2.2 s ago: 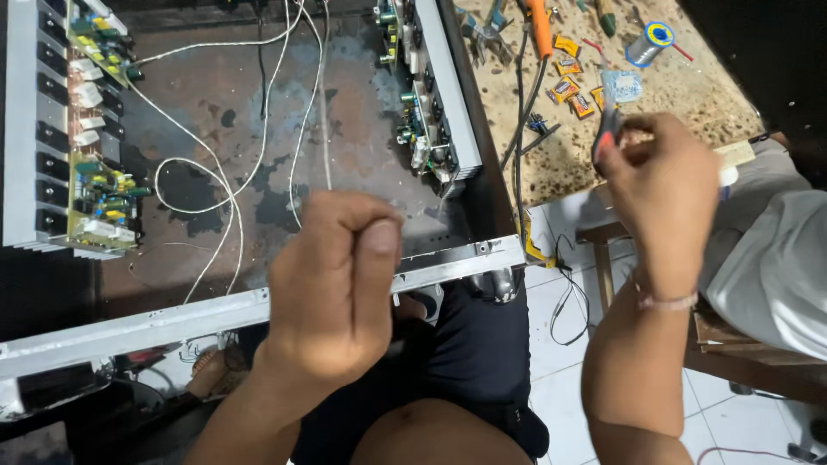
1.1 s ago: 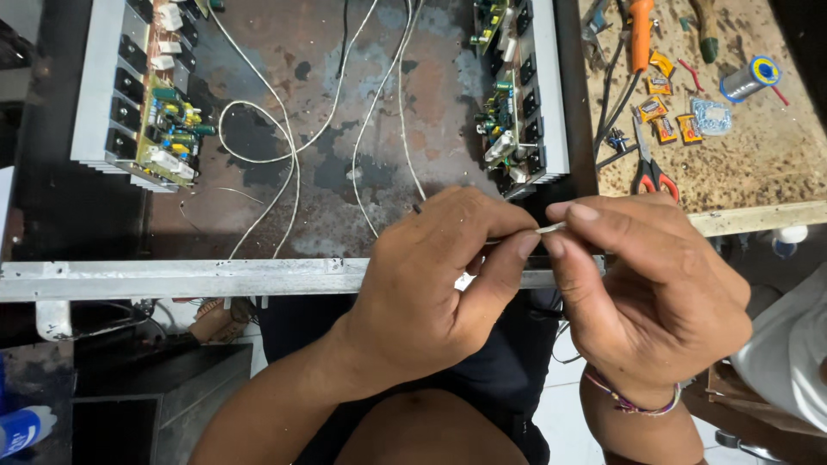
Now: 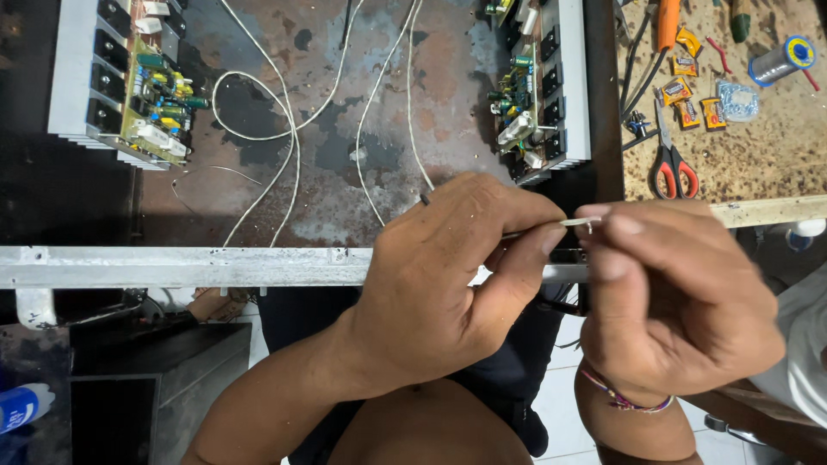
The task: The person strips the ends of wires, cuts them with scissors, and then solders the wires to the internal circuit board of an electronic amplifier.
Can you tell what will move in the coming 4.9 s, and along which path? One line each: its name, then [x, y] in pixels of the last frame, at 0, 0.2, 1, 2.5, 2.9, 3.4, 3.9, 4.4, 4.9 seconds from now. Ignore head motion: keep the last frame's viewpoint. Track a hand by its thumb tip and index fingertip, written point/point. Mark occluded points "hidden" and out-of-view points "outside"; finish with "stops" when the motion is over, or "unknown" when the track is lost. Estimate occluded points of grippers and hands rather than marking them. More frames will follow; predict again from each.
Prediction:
left hand: [549, 228]/[554, 228] [549, 228]/[553, 233] [548, 237]/[565, 229] [549, 266]/[592, 269] [552, 264]/[592, 271] [552, 264]/[590, 276] [550, 262]/[587, 278] [553, 271]/[587, 282] [553, 274]/[587, 280]
right hand: [611, 240]/[616, 227] [642, 231]/[622, 227] [606, 228]/[601, 217] [641, 282]/[620, 258] [632, 284]/[623, 264] [632, 286]/[623, 270] [632, 300]/[617, 268] [635, 289]/[610, 282] [615, 287]/[599, 284]

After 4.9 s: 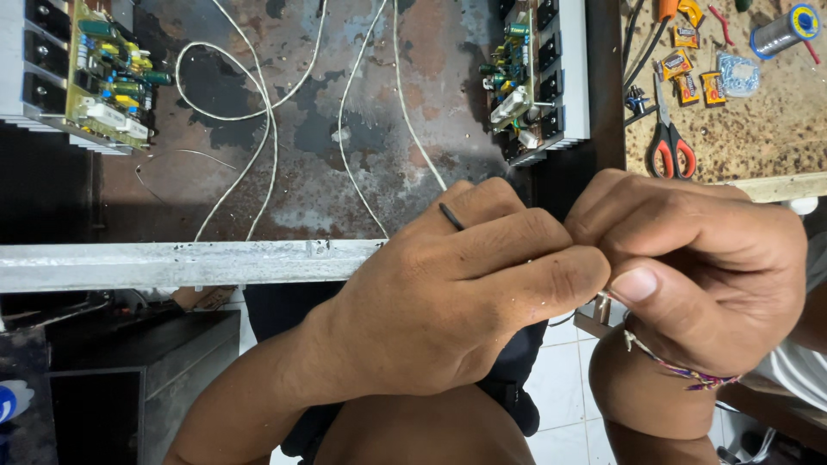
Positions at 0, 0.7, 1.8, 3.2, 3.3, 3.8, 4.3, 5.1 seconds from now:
thin white wire with stripped end: [401, 106] [405, 105] [427, 109] [542, 74] [549, 55] [562, 58] [500, 65] [405, 75]
left hand: [560, 272]/[596, 275] [536, 249]/[579, 250] [573, 275]/[548, 271] [531, 249]/[541, 249] [527, 238]/[540, 245] [523, 250]/[531, 234] [564, 237]/[558, 234] [535, 228]/[529, 253]
right hand: [624, 281]/[604, 276] [613, 273]/[607, 239] [577, 274]/[585, 256] [632, 271]/[605, 263] [653, 269]/[618, 262] [651, 278]/[633, 270] [638, 223]/[638, 214] [575, 214]/[578, 202]

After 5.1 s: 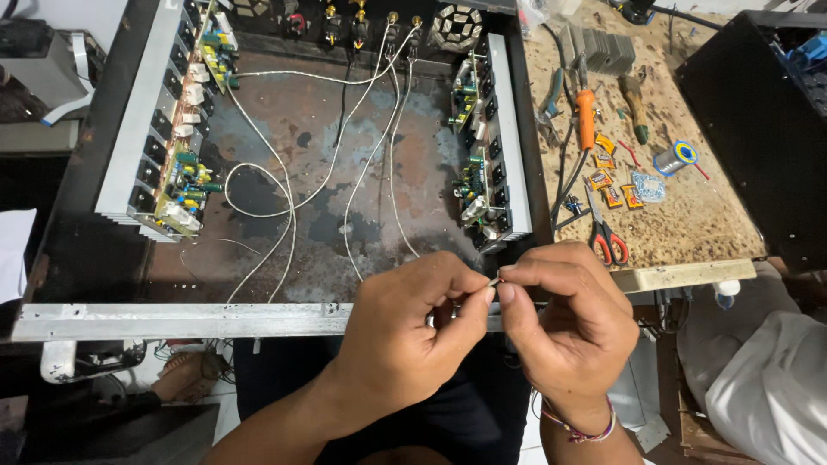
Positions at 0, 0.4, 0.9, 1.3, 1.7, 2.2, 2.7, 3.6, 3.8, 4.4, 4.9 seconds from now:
left hand: [480, 289]/[474, 305] [485, 293]/[482, 302] [485, 293]/[484, 304] [484, 291]/[483, 300] [483, 290]/[471, 310] [481, 290]/[486, 292] [480, 289]/[484, 294] [483, 292]/[484, 303] [485, 291]/[488, 300] [486, 289]/[496, 286] [481, 288]/[485, 293]
right hand: [505, 280]/[508, 273] [506, 283]/[508, 277] [503, 282]/[508, 282] [519, 279]/[522, 285] [517, 283]/[517, 281] [514, 288]/[519, 282] [509, 295]/[510, 270] [510, 297]/[508, 281] [511, 290]/[514, 284] [514, 289]/[521, 286] [496, 289]/[502, 293]

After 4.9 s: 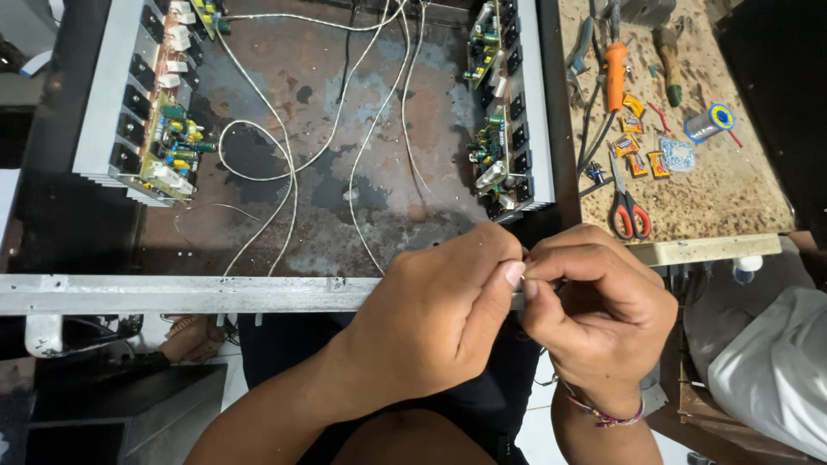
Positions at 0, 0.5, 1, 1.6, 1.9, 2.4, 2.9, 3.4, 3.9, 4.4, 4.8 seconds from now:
thin white wire with stripped end: [410, 155] [421, 148] [405, 155] [396, 162] [391, 160] [389, 157] [384, 158] [393, 154] [389, 156] [412, 166] [450, 158]
left hand: [509, 270]/[512, 276] [523, 273]/[533, 270] [509, 272]/[506, 290] [496, 267]/[509, 264] [496, 265]/[512, 263] [494, 259]/[508, 255] [494, 256]/[510, 253] [498, 258]/[511, 258] [493, 260]/[506, 252] [505, 267]/[516, 261] [538, 263]/[549, 254]
right hand: [523, 269]/[528, 274] [553, 265]/[557, 271] [523, 275]/[534, 268] [553, 272]/[545, 267] [520, 271]/[547, 265] [549, 270]/[564, 268] [536, 258]/[531, 271] [525, 267]/[544, 260] [546, 266]/[556, 258] [677, 195]/[645, 233] [626, 221]/[647, 227]

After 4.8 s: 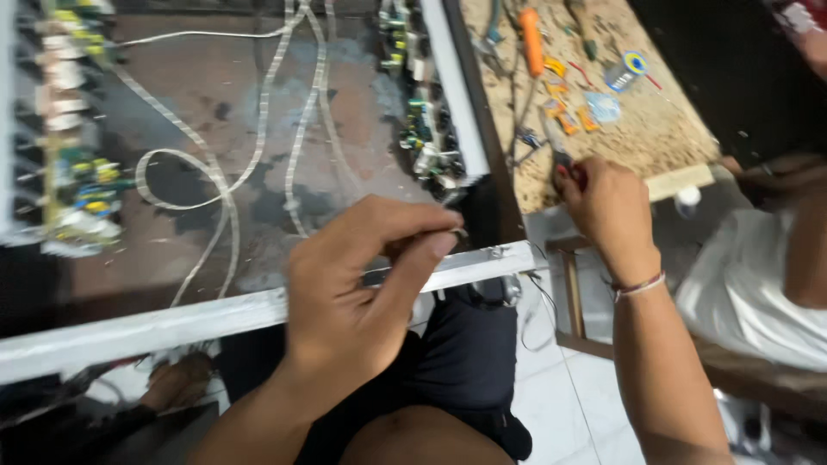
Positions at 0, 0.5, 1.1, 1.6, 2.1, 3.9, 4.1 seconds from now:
red and black handled scissors: [561, 158] [583, 197] [499, 272] [495, 276] [484, 278] hidden [616, 278]
thin white wire with stripped end: [336, 149] [297, 151] [310, 148] [307, 151] [303, 153] [287, 150] [298, 156]
left hand: [444, 234]/[455, 223] [418, 233]/[433, 227] [425, 241]/[435, 234] [424, 246]/[436, 247] [410, 240]/[422, 233] [396, 236]/[408, 233] [403, 235]/[418, 229]
right hand: [563, 179]/[583, 181] [587, 210]/[591, 167] [513, 319]/[500, 248] [499, 313]/[508, 260] [440, 330]/[476, 258] unknown

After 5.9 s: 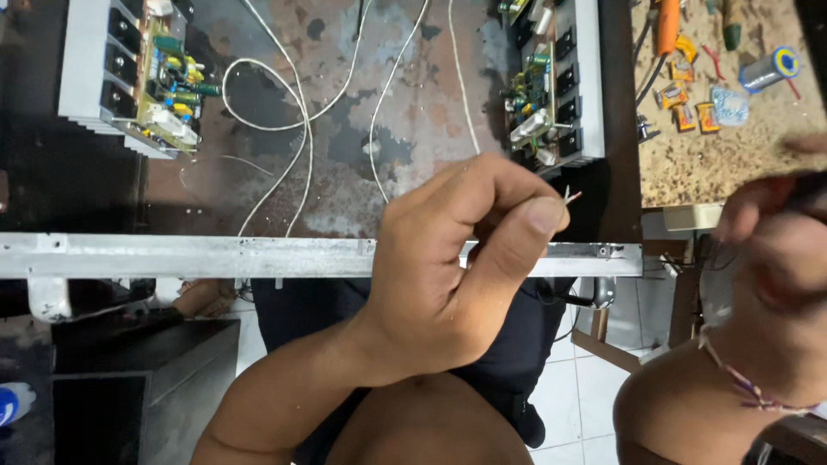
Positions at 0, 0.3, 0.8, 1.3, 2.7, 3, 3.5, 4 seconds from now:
red and black handled scissors: [799, 213] [704, 147] [661, 139] [715, 131] hidden [749, 145] stops
thin white wire with stripped end: [464, 97] [495, 74] [545, 47] [568, 60] [470, 80] [463, 83] [442, 95] [451, 96]
left hand: [546, 214]/[550, 228] [550, 211]/[549, 207] [530, 203]/[531, 200] [581, 201]/[572, 209] [606, 240]/[604, 251] [607, 243]/[603, 253] [584, 227]/[618, 227] [607, 241]/[616, 233]
right hand: [763, 237]/[746, 232] [661, 158]/[725, 138] [657, 163]/[669, 149] [707, 124]/[725, 127] [631, 246]/[654, 220] [620, 244]/[631, 232] [631, 248]/[638, 251] [621, 246]/[652, 235]

